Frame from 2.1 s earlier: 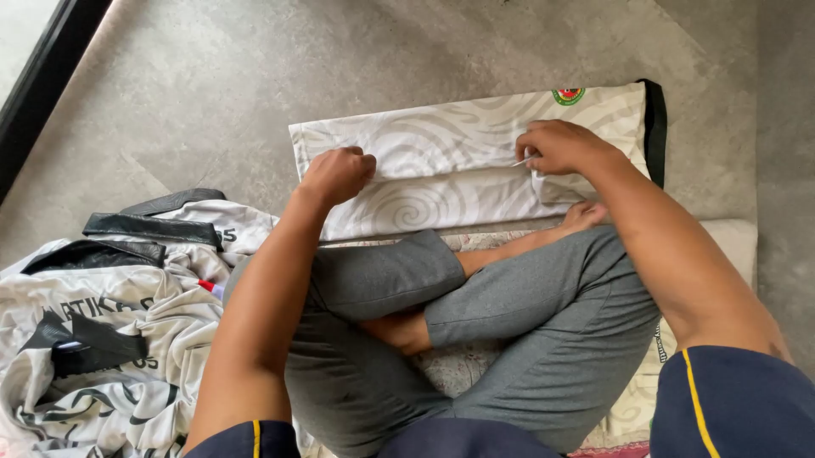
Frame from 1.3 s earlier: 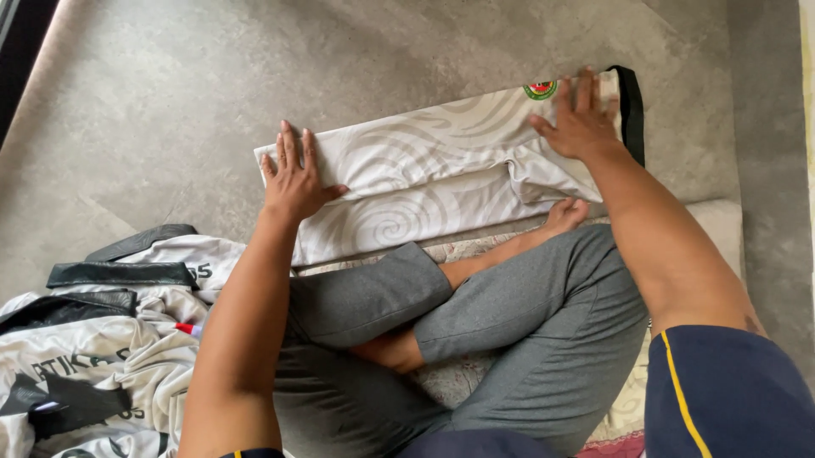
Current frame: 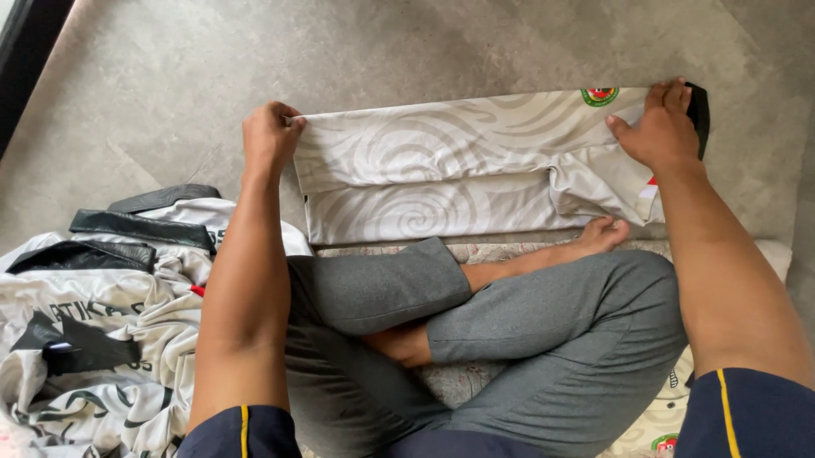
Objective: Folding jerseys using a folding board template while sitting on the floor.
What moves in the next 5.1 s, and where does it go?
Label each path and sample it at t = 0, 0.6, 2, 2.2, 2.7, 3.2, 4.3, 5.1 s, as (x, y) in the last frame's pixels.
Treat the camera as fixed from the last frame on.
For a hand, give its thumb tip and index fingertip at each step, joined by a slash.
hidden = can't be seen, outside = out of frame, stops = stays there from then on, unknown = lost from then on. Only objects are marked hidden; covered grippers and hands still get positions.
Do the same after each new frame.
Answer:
white swirl-patterned jersey with black collar: (499, 167) (479, 156) (478, 143) (475, 141) (477, 134) (475, 127) (466, 130) (462, 129)
left hand: (299, 124)/(295, 121) (308, 129)/(280, 104) (545, 187)/(534, 142) (541, 183)/(532, 142) (548, 173)/(552, 152) (548, 166)/(556, 159) (553, 129)/(546, 95) (529, 109)/(541, 92)
right hand: (615, 119)/(663, 85) (559, 142)/(571, 99) (590, 204)/(608, 158) (587, 204)/(603, 159) (632, 147)/(613, 146) (635, 165)/(610, 148) (624, 128)/(651, 92) (616, 135)/(620, 98)

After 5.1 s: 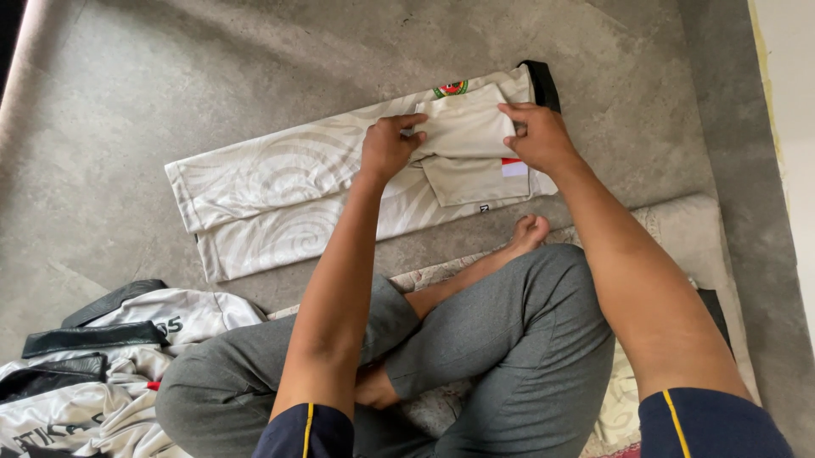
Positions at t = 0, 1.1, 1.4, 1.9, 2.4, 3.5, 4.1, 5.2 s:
white swirl-patterned jersey with black collar: (365, 173) (381, 176) (382, 180) (387, 179) (401, 177) (425, 195) (421, 190) (416, 202)
left hand: (420, 141)/(426, 122) (475, 181)/(464, 126) (473, 185)/(464, 131) (403, 224)/(391, 165) (276, 264)/(258, 214) (263, 256)/(249, 260) (268, 252)/(257, 254) (296, 245)/(278, 231)
right hand: (507, 144)/(499, 110) (461, 163)/(461, 124) (473, 156)/(491, 110) (473, 163)/(490, 115) (484, 159)/(504, 110) (492, 180)/(512, 131) (328, 260)/(329, 228) (302, 244)/(300, 225)

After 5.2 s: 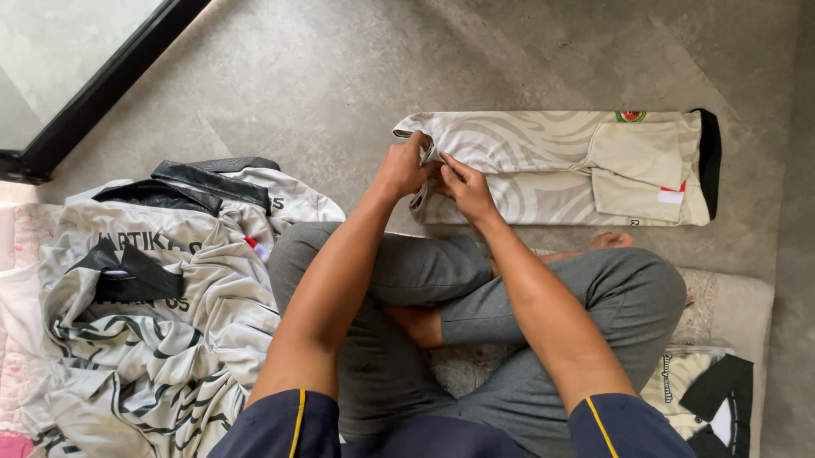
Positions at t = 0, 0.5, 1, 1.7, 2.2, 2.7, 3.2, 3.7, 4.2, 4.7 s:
white swirl-patterned jersey with black collar: (558, 168) (564, 166) (569, 169) (573, 169) (573, 166) (576, 165) (560, 165) stops
left hand: (434, 167)/(424, 150) (443, 190)/(441, 156) (448, 177)/(445, 145) (437, 175)/(436, 143) (435, 171)/(423, 158) (443, 170)/(435, 163) (434, 159)/(425, 156) stops
right hand: (441, 168)/(442, 153) (441, 164)/(444, 157) (461, 169)/(467, 159) (485, 166)/(492, 157) (490, 168)/(498, 160) (488, 170)/(499, 160) (473, 169)/(483, 156) (484, 168)/(494, 158) (486, 167)/(495, 158) (486, 175)/(506, 151)

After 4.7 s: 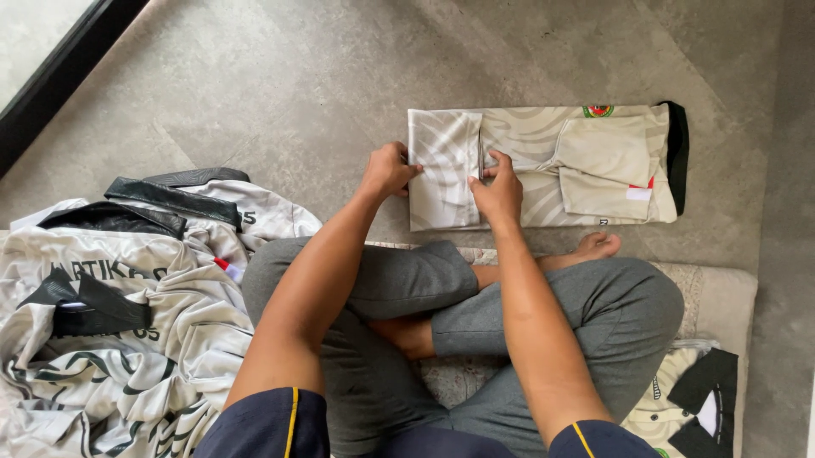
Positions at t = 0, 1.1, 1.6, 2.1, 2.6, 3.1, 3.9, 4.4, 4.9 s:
left hand: (419, 168)/(406, 160) (422, 168)/(405, 158) (421, 169)/(406, 156) (420, 171)/(405, 156) (423, 169)/(409, 161) (419, 170)/(407, 161) (426, 171)/(416, 131) (410, 159)/(391, 134) (413, 168)/(400, 166)
right hand: (473, 181)/(492, 156) (470, 206)/(495, 169) (476, 200)/(493, 169) (470, 174)/(482, 173) (478, 174)/(485, 173) (419, 191)/(426, 158) (412, 201)/(434, 160) (423, 187)/(445, 151) (467, 182)/(472, 167)

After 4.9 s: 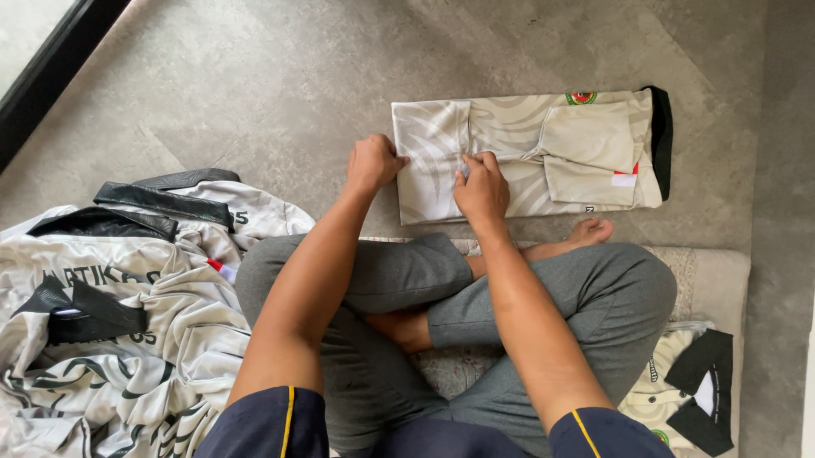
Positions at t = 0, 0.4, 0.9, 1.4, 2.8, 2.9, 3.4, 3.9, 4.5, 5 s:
white swirl-patterned jersey with black collar: (532, 154) (530, 154) (517, 151) (512, 151) (483, 149) (483, 152) (459, 152) (458, 153) (444, 155) (439, 155)
left hand: (405, 163)/(391, 161) (405, 163)/(397, 162) (389, 150)/(381, 146) (395, 148)/(387, 143) (407, 150)/(387, 141) (408, 153)/(388, 146) (385, 149)/(373, 144) (393, 151)/(380, 145) stops
right hand: (459, 176)/(464, 160) (461, 173)/(464, 159) (445, 172)/(449, 152) (404, 157)/(405, 140) (505, 145)/(510, 137) (502, 152)/(508, 143) (470, 154)/(477, 141) (497, 153)/(504, 145) (481, 155)/(486, 145) (487, 153)/(493, 142)

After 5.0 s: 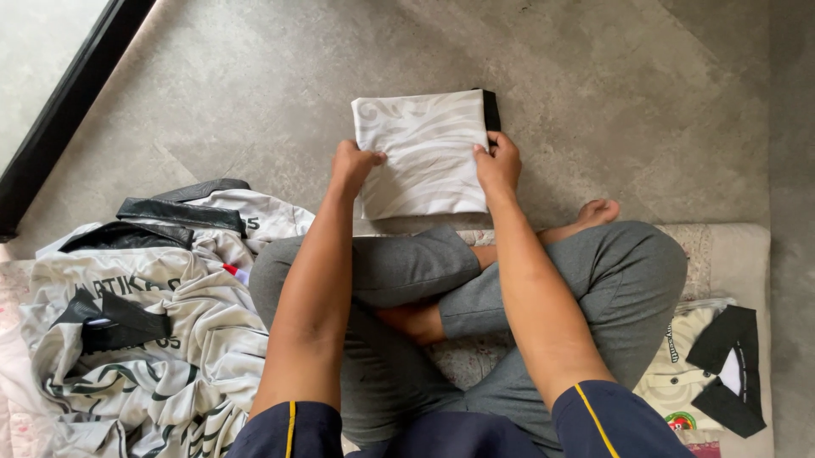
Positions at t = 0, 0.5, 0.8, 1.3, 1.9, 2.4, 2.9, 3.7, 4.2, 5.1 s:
left hand: (383, 159)/(366, 153) (380, 160)/(363, 151) (383, 162)/(361, 150) (381, 158)/(357, 146) (382, 160)/(359, 148) (382, 160)/(359, 149) (375, 157)/(360, 147) (417, 155)/(416, 123) (491, 140)/(486, 91) (463, 150)/(437, 110)
right hand: (477, 148)/(483, 136) (480, 150)/(487, 139) (484, 149)/(491, 140) (507, 143)/(509, 134) (492, 146)/(501, 139) (483, 148)/(490, 147) (496, 141)/(501, 138) (429, 155)/(452, 121) (435, 150)/(456, 111) (445, 155)/(468, 116)

